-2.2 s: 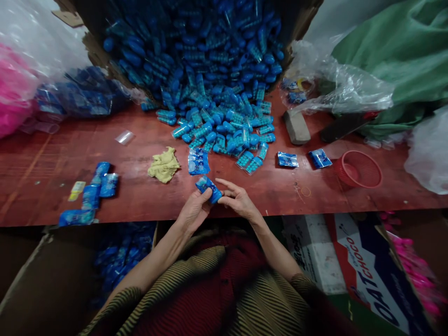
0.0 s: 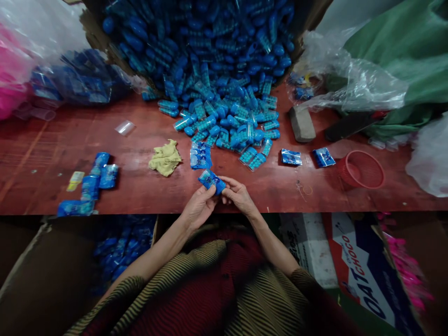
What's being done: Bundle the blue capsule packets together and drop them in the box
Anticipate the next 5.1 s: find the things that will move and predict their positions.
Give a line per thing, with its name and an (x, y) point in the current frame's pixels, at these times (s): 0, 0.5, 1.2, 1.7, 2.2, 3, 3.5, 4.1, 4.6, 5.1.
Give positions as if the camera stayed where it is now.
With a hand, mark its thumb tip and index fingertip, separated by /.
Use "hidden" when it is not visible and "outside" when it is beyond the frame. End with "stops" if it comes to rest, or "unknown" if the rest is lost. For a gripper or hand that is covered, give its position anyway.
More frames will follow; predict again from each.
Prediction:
blue sleeved capsule bundle: (212, 182) (209, 184) (163, 181) (125, 179) stops
blue printed wrapper sleeve: hidden hidden hidden (199, 162) (201, 171) (205, 175) (208, 177) (213, 178) (208, 179) (215, 183)
blue capsule packet: (257, 161) (257, 161) (257, 161) (257, 161) (257, 161) (257, 161) (257, 161) (257, 161) (254, 164) (249, 170)
right hand: (220, 191)/(214, 177) (217, 195)/(213, 178) (206, 171)/(203, 163) (203, 161)/(203, 159) (203, 176)/(202, 169) (208, 172)/(209, 179) (214, 171)/(217, 180) (218, 171)/(221, 183) (253, 166)/(251, 162) (217, 177)/(217, 167)

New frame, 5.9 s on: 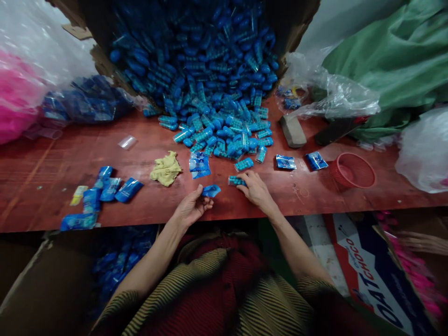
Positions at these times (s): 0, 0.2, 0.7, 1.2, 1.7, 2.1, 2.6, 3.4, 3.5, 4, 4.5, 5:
blue capsule packet: (237, 181) (234, 181) (232, 191) (229, 192) (228, 192) (227, 191) (227, 192) (217, 196) (217, 197) (217, 196) stops
left hand: (203, 185)/(204, 193) (201, 185)/(204, 193) (205, 184)/(207, 195) (202, 184)/(204, 193) (200, 183)/(202, 190) (200, 184)/(201, 189) (203, 183)/(202, 190) (210, 191)/(213, 187) (211, 193)/(215, 187) (216, 194)/(222, 187) (219, 194)/(224, 190) (221, 193)/(223, 189)
right hand: (239, 185)/(236, 178) (234, 186)/(232, 179) (232, 196)/(227, 188) (230, 196)/(225, 187) (229, 197)/(225, 187) (227, 198)/(224, 186) (226, 199)/(224, 187) (220, 202)/(219, 175) (218, 206)/(218, 174) (217, 211)/(214, 177) (219, 209)/(214, 176) (219, 202)/(216, 178)

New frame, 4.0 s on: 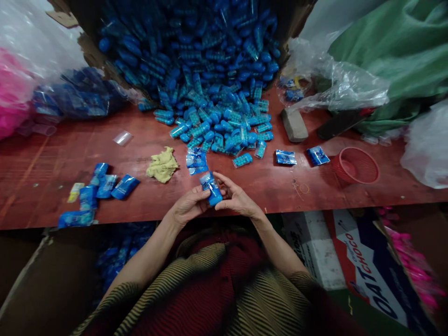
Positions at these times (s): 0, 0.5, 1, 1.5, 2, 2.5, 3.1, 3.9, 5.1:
blue printed wrapper sleeve: (211, 188) (212, 189) (210, 188) (208, 187) (205, 187) (135, 188) (131, 188) stops
blue capsule packet: (214, 193) (215, 193) (213, 190) (210, 189) (207, 189) (137, 188) stops
blue printed wrapper sleeve: hidden hidden hidden hidden hidden hidden hidden (196, 164) (195, 175)
left hand: (213, 191)/(220, 184) (216, 192)/(221, 187) (218, 190)/(221, 186) (213, 188)/(218, 188) (210, 191)/(214, 187) (131, 186)/(148, 181) (170, 171)/(155, 159) (173, 169)/(162, 159) (196, 176)/(194, 175)
right hand: (214, 209)/(211, 173) (216, 207)/(211, 173) (216, 199)/(213, 174) (212, 200)/(209, 179) (207, 202)/(204, 178) (199, 169)/(198, 159) (178, 164)/(176, 158) (198, 161)/(199, 163) (197, 175)/(198, 176)

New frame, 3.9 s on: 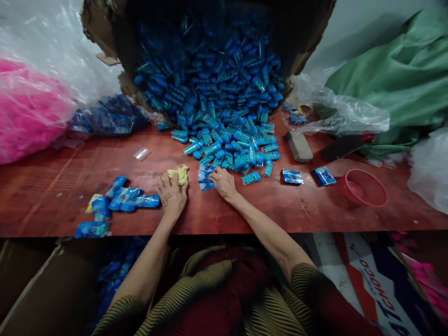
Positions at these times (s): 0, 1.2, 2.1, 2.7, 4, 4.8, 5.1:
blue printed wrapper sleeve: (207, 180) (208, 191) (216, 200) (216, 202) stops
left hand: (186, 184)/(176, 174) (210, 192)/(207, 191) (213, 196)/(213, 200) (215, 201)/(213, 203) (214, 199)/(215, 204) (212, 200)/(213, 204) (210, 199)/(212, 206)
right hand: (210, 177)/(210, 178) (210, 191)/(210, 192) (219, 194)/(219, 203) (219, 196)/(220, 185) (224, 204)/(224, 187) (245, 188)/(240, 180) (247, 187)/(245, 181)

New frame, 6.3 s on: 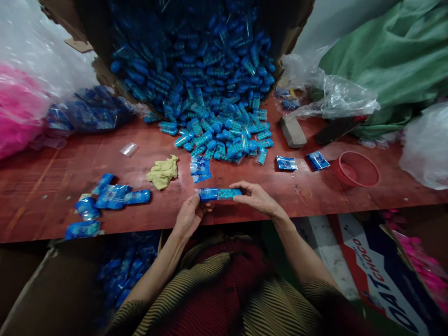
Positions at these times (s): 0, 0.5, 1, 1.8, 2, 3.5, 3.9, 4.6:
blue printed wrapper sleeve: (208, 194) (206, 194) (206, 193) (209, 197) (212, 194) (215, 199) (213, 197) (169, 200)
blue capsule packet: (230, 193) (228, 193) (227, 193) (225, 199) (223, 197) (218, 204) (216, 201) (171, 201)
left hand: (200, 194)/(203, 196) (199, 193)/(203, 195) (198, 192)/(203, 197) (200, 194)/(200, 197) (204, 192)/(205, 194) (218, 202)/(222, 194) (217, 199)/(222, 194) (166, 195)/(166, 192)
right hand: (233, 198)/(228, 189) (231, 199)/(228, 187) (230, 201)/(230, 188) (228, 205)/(225, 192) (224, 205)/(222, 191) (221, 219)/(213, 185) (219, 211)/(213, 186) (196, 201)/(190, 191)

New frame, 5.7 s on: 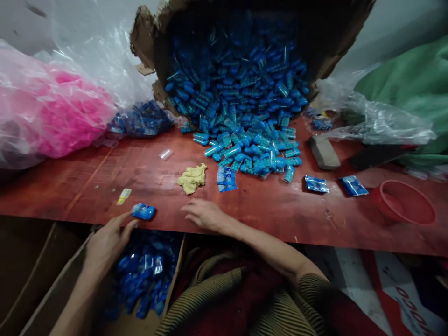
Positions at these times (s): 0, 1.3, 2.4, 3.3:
left hand: (144, 216)/(142, 209) (232, 188)/(225, 174) (233, 188)/(230, 177) (195, 186)/(189, 176)
right hand: (187, 217)/(182, 211) (269, 180)/(268, 172) (245, 170)/(241, 157) (216, 191)/(213, 182)

